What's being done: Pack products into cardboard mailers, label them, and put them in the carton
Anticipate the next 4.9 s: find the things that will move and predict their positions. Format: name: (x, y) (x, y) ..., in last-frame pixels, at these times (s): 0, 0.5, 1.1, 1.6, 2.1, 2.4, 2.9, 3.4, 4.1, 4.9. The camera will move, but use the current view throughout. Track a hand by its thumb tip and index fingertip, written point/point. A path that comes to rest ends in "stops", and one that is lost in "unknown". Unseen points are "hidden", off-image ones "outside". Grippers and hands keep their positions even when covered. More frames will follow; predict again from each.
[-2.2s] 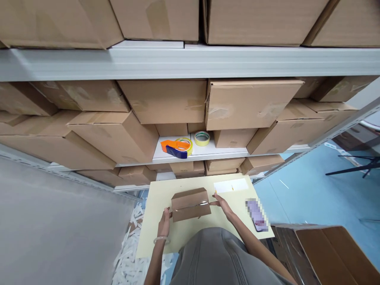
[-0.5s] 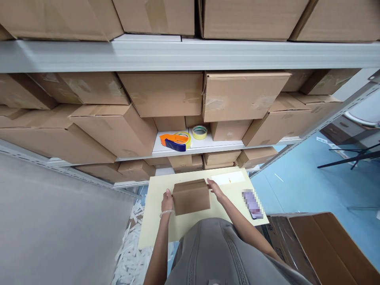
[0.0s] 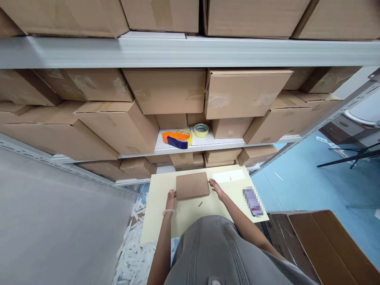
white shipping label: (221, 177) (221, 177) (221, 177) (221, 177) (221, 177) (222, 177) (223, 178) (227, 194) (200, 187) (196, 185)
left hand: (170, 189)/(175, 190) (171, 200)/(175, 199) (188, 210)/(189, 214) (222, 203)/(222, 205) (226, 176)/(224, 170) (225, 178)/(222, 170) (225, 175)/(225, 175) (223, 190)/(224, 193) (196, 183)/(196, 184) (196, 188)/(199, 178)
right hand: (210, 179)/(207, 179) (212, 188)/(210, 191) (213, 201)/(212, 201) (232, 197)/(230, 196) (234, 173)/(234, 174) (229, 171)/(232, 177) (228, 170)/(233, 177) (229, 170)/(233, 177) (212, 181)/(208, 184) (199, 185)/(197, 187)

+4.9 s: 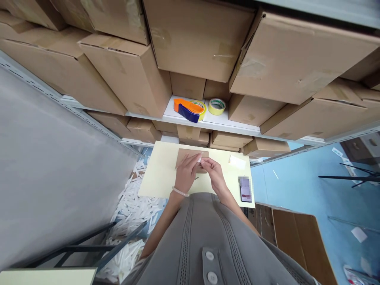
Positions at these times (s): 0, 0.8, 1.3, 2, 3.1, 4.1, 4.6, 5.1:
white shipping label: (199, 161) (203, 168) (202, 171) (200, 174) (195, 178) (155, 173) (152, 174) (93, 231)
white label backing paper: hidden hidden hidden hidden (201, 175) (229, 164) (196, 168) (119, 181)
left hand: (198, 163)/(203, 155) (203, 171)/(207, 161) (202, 173)/(206, 163) (198, 171)/(203, 169) (189, 168)/(190, 174) (142, 175)/(149, 180) (138, 178)/(146, 181) (77, 245)/(95, 242)
right hand: (202, 161)/(199, 163) (205, 168)/(205, 168) (204, 170)/(203, 171) (201, 174)/(201, 176) (202, 177)/(201, 181) (232, 164)/(233, 168) (198, 168)/(199, 171) (120, 182)/(129, 183)

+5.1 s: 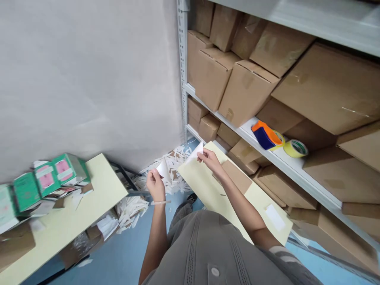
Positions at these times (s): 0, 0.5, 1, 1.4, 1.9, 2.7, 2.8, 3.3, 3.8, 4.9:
white shipping label: (163, 169) (162, 165) (185, 161) (211, 159) (244, 168) (255, 181) (252, 179) (241, 168) (234, 177) (234, 176)
left hand: (154, 170)/(159, 177) (154, 165)/(159, 172) (179, 158)/(181, 166) (207, 155)/(207, 163) (250, 183)/(251, 182) (248, 178)/(244, 170) (246, 174)/(242, 173) (236, 164)/(232, 163) (230, 173)/(226, 172) (230, 173)/(225, 166)
right hand: (197, 153)/(198, 157) (183, 140)/(189, 134) (209, 145)/(209, 139) (227, 162)/(221, 156) (257, 179)/(249, 176) (263, 187)/(258, 186) (259, 185)/(255, 184) (249, 174)/(249, 178) (239, 182)/(240, 185) (239, 184)/(250, 185)

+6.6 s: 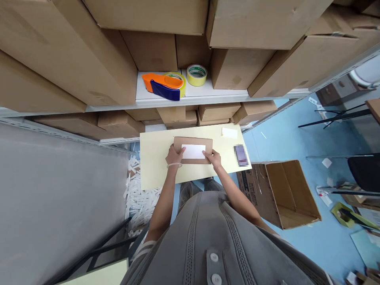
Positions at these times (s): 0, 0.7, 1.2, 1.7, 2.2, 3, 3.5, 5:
small brown cardboard mailer: (193, 150) (242, 184) (255, 223) (271, 242) (324, 243) (334, 216) hidden hidden
white shipping label: (194, 151) (235, 182) (249, 219) (264, 240) (321, 243) hidden hidden hidden
left hand: (184, 148)/(175, 145) (223, 184)/(213, 179) (236, 225)/(226, 216) (254, 244)/(239, 233) (310, 244)/(294, 231) (313, 224)/(296, 213) (282, 242)/(269, 233) outside
right hand: (204, 152)/(206, 152) (250, 177)/(249, 172) (268, 217)/(265, 209) (287, 236)/(281, 224) (346, 244)/(335, 236) (365, 220)/(360, 207) (327, 215)/(317, 197) outside

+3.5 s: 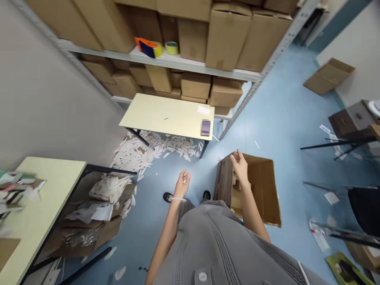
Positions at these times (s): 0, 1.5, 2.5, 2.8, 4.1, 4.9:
green and pink product box: hidden outside outside outside outside (87, 112)
left hand: (191, 174)/(187, 171) outside outside outside outside (101, 120)/(109, 121)
right hand: (232, 156)/(237, 150) outside outside outside outside (108, 126)/(114, 129)

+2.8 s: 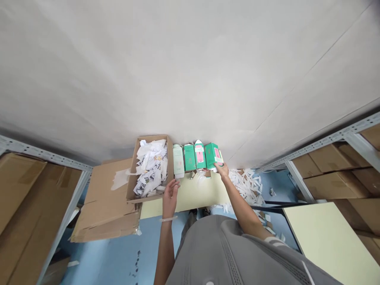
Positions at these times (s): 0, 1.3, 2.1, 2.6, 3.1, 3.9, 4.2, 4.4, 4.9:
green and pink product box: (214, 155) (247, 212) outside outside outside outside outside outside outside
left hand: (177, 186)/(175, 181) (244, 220)/(236, 199) outside outside outside outside outside outside outside
right hand: (214, 163)/(219, 164) (253, 236)/(249, 215) outside outside outside outside outside outside outside

